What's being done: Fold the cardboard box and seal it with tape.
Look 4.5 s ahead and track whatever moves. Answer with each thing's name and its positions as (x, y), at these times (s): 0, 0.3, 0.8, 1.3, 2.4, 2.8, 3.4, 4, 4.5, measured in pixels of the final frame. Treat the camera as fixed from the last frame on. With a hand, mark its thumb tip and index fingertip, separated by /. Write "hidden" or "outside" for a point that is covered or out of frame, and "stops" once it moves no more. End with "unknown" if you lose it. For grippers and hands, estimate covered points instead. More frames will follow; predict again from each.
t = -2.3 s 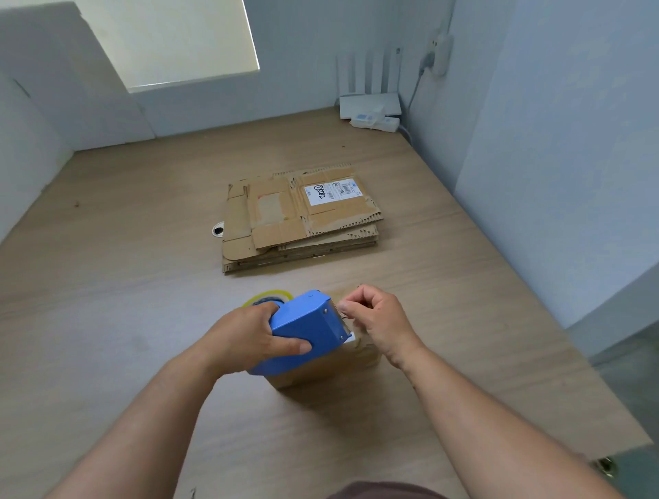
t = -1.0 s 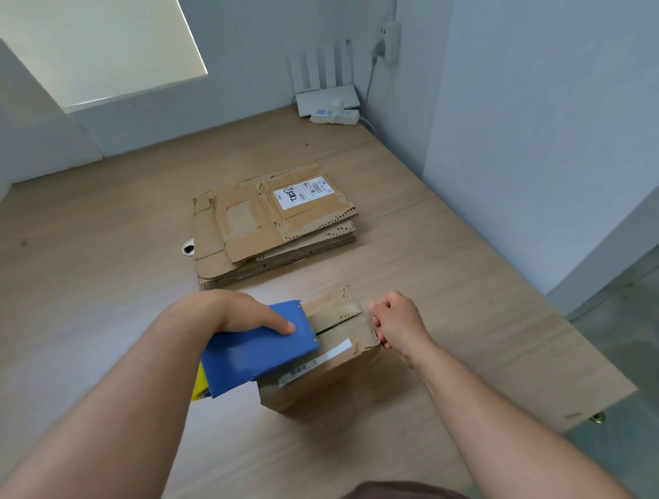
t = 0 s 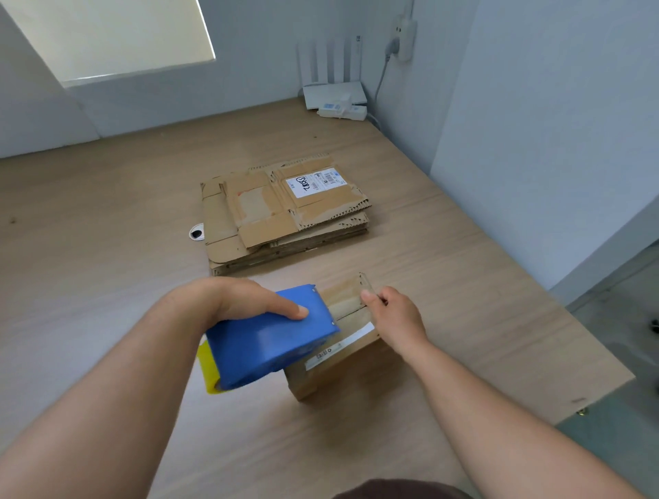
blue tape dispenser with tape roll: (266, 340) (169, 398) (220, 379) (210, 350) (217, 358) (217, 358) (217, 358) (209, 346) (265, 338)
small cardboard box with white strip label: (335, 337) (315, 340) (315, 343) (320, 340) (332, 349) (333, 329) (335, 322) (324, 307) (331, 308)
left hand: (306, 315)/(275, 330) (212, 375)/(185, 399) (240, 351)/(221, 355) (224, 348)/(197, 339) (341, 401)/(292, 365) (369, 368)/(287, 329) (342, 368)/(294, 310) (245, 340)/(196, 348) (273, 349)/(251, 328)
right hand: (366, 288)/(375, 310) (364, 289)/(378, 311) (364, 288)/(379, 311) (363, 288)/(372, 310) (330, 286)/(356, 298) (305, 311)/(338, 258) (348, 372)/(327, 314) (344, 348)/(326, 304) (329, 291)/(318, 273)

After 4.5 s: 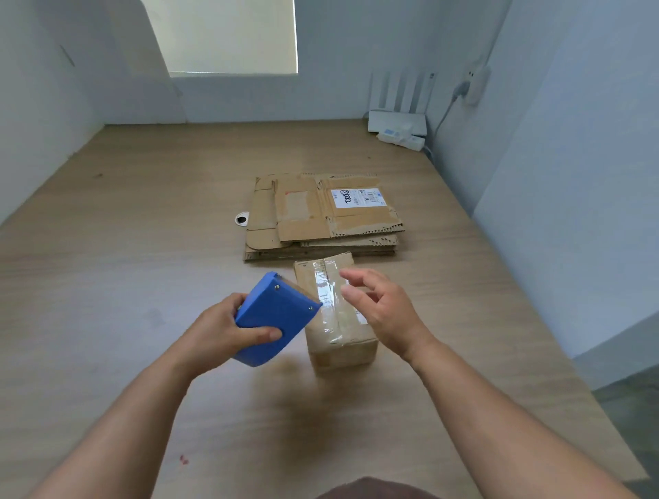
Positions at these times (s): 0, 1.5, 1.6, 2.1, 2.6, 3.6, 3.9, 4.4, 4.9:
blue tape dispenser with tape roll: (274, 319) (313, 329) (313, 329) (309, 331) (286, 338) (264, 371) (268, 371) (230, 361) (238, 360)
left hand: (278, 331)/(264, 308) (302, 358)/(303, 320) (303, 354)/(304, 317) (289, 353)/(297, 320) (295, 316)/(276, 331) (291, 342)/(250, 355) (294, 340)/(252, 353) (253, 329)/(224, 338) (268, 341)/(240, 313)
right hand: (340, 292)/(334, 275) (353, 280)/(336, 303) (359, 270)/(336, 301) (343, 299)/(340, 291) (370, 294)/(369, 310) (383, 334)/(381, 347) (378, 307)/(387, 307) (338, 319)/(376, 293) (350, 313)/(379, 295)

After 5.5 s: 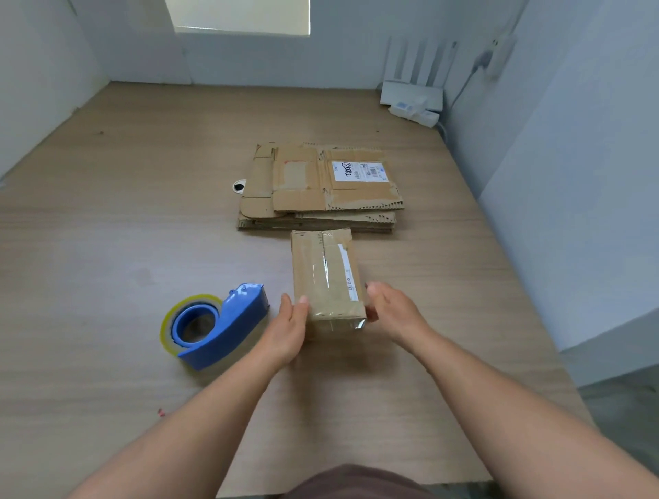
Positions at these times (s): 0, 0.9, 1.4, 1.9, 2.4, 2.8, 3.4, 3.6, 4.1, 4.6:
blue tape dispenser with tape roll: (214, 326) (214, 326) (214, 326) (214, 326) (214, 326) (214, 326) (214, 326) (214, 326) (217, 320) (218, 311)
small cardboard box with white strip label: (327, 282) (325, 282) (320, 281) (321, 276) (331, 281) (349, 282) (357, 276) (355, 285) (341, 291) (337, 292)
left hand: (305, 295)/(289, 287) (287, 314)/(298, 284) (293, 317)/(299, 280) (299, 304)/(301, 289) (306, 287)/(312, 272) (336, 265)/(323, 229) (337, 286)/(297, 242) (335, 290)/(315, 274) (261, 294)/(229, 287) (243, 318)/(222, 321)
right hand: (370, 286)/(361, 299) (342, 312)/(346, 273) (355, 310)/(344, 282) (350, 313)/(349, 298) (347, 319)/(362, 269) (321, 326)/(367, 286) (406, 283)/(421, 262) (363, 284)/(396, 263) (338, 303)/(370, 256) (336, 303)/(363, 257)

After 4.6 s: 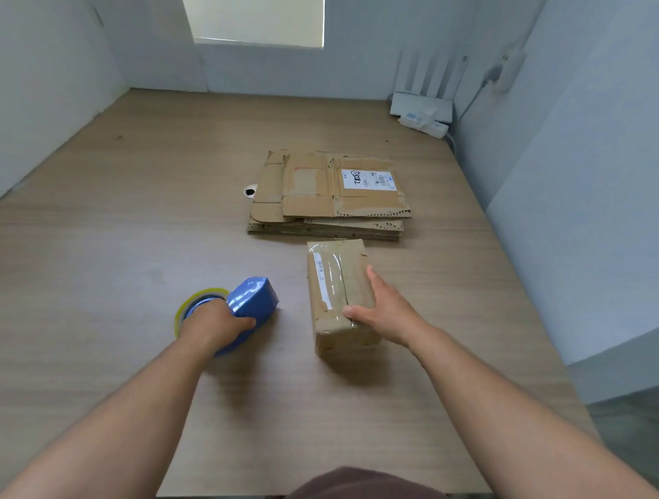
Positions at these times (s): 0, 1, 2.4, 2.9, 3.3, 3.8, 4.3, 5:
blue tape dispenser with tape roll: (227, 312) (281, 310) (241, 353) (269, 343) (256, 353) (218, 327) (214, 331) (214, 331)
left hand: (250, 320)/(230, 322) (275, 334)/(285, 304) (274, 326)/(227, 338) (302, 321)/(264, 321) (293, 329)/(265, 324) (240, 324)/(214, 327) (324, 310)/(306, 301) (326, 328)/(320, 288)
right hand: (342, 307)/(370, 264) (319, 281)/(317, 279) (392, 320)/(393, 332) (413, 320)/(414, 327) (347, 303)/(387, 284) (352, 302)/(386, 286) (348, 307)/(380, 297) (368, 333)/(369, 287)

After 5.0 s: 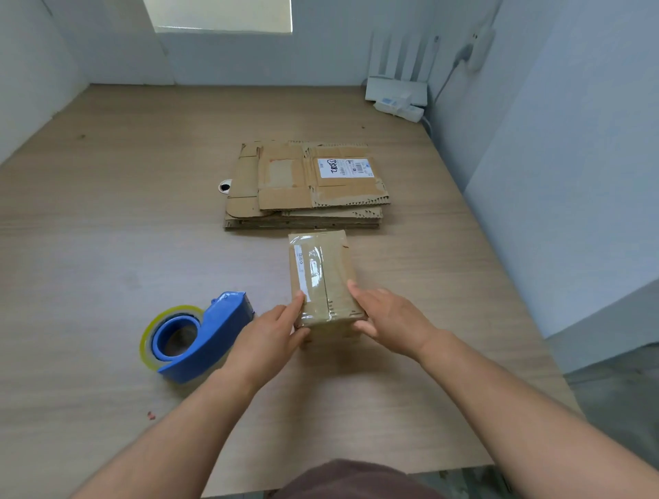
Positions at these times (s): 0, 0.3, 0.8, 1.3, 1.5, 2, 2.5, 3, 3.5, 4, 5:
left hand: (308, 320)/(299, 281) (290, 312)/(285, 301) (285, 318)/(295, 276) (294, 308)/(299, 282) (293, 303)/(299, 278) (303, 309)/(292, 267) (295, 271)/(276, 255) (300, 233)/(311, 264) (294, 247)/(297, 266) (285, 273)/(292, 276) (334, 336)/(302, 246)
right hand: (351, 322)/(349, 276) (344, 315)/(346, 273) (359, 327)/(356, 282) (351, 311)/(361, 313) (351, 313)/(362, 320) (344, 315)/(354, 296) (378, 294)/(370, 302) (357, 230)/(343, 255) (358, 234)/(362, 276) (367, 268)/(364, 271) (328, 210)/(352, 227)

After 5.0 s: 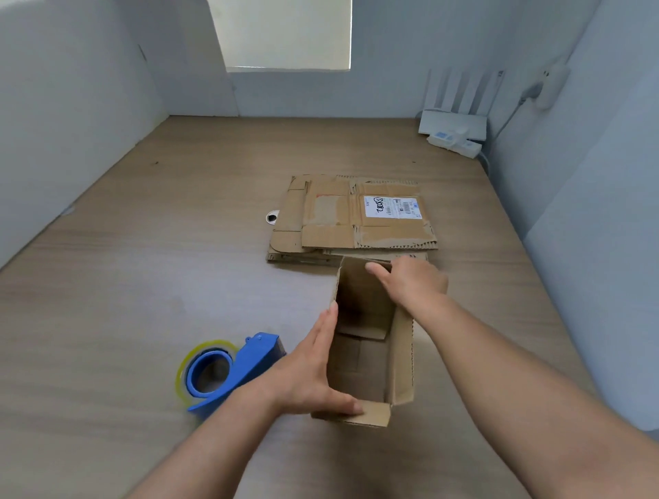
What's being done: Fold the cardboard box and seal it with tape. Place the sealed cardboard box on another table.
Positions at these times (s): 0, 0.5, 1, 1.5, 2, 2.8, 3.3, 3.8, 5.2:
small cardboard box with white strip label: (369, 340) (364, 342) (358, 352) (323, 352) outside hidden hidden hidden hidden
left hand: (364, 404)/(339, 298) (354, 349)/(319, 298) (320, 345)/(326, 349) (269, 382)/(266, 402) outside unknown
right hand: (370, 259)/(393, 276) (379, 310)/(432, 275) (398, 355)/(406, 363) (371, 360)/(382, 384) outside unknown

